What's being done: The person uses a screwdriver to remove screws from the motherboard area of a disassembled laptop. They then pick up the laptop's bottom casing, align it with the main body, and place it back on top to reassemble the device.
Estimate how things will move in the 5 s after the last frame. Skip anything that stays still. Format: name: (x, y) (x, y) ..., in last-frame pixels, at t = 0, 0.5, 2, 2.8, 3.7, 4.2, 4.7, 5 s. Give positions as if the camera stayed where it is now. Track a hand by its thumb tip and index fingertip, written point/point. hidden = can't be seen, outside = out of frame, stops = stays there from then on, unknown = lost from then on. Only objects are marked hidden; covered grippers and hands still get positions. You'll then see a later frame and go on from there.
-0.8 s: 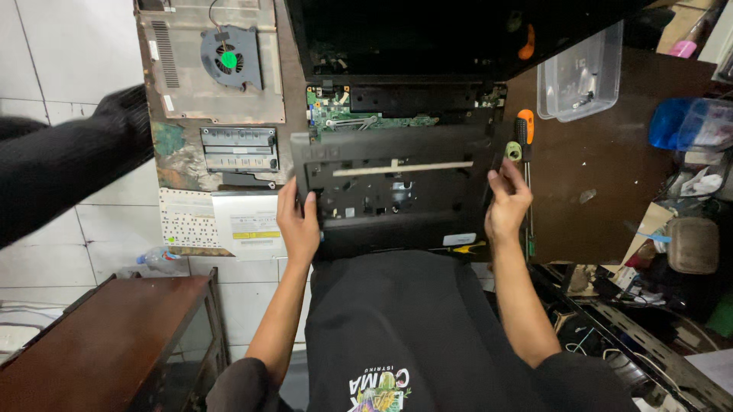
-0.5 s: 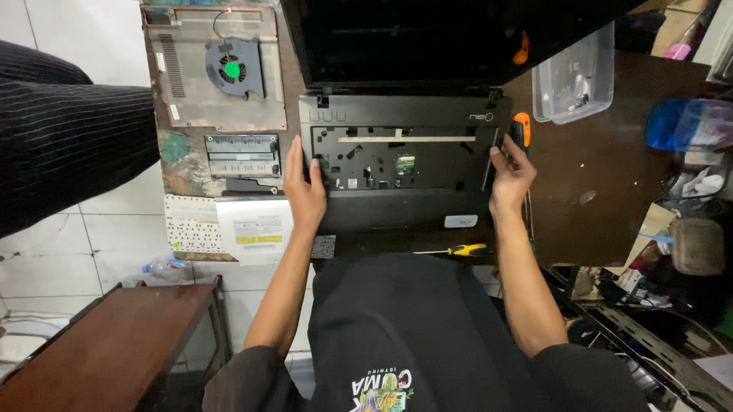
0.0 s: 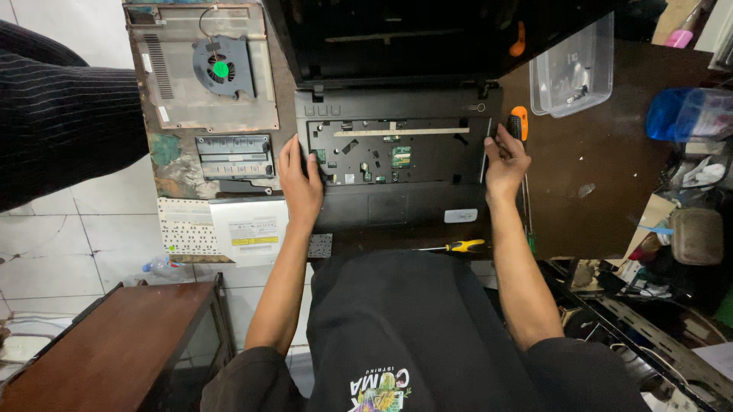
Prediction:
left hand: (311, 155)/(297, 135) (317, 157)/(302, 136) (386, 146)/(389, 142) (380, 140)/(392, 136) stops
right hand: (488, 139)/(500, 127) (491, 138)/(504, 125) (485, 155)/(502, 140) (482, 153)/(496, 138) stops

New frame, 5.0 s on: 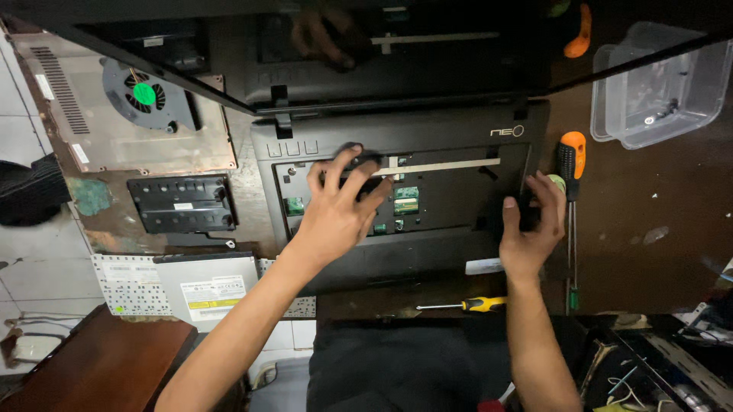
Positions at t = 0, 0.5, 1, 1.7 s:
left hand: (376, 194)/(388, 185) (377, 195)/(390, 184) (372, 200)/(394, 184) (294, 236)/(259, 204)
right hand: (509, 197)/(528, 180) (509, 197)/(528, 181) (509, 198)/(529, 180) (494, 206)/(515, 189)

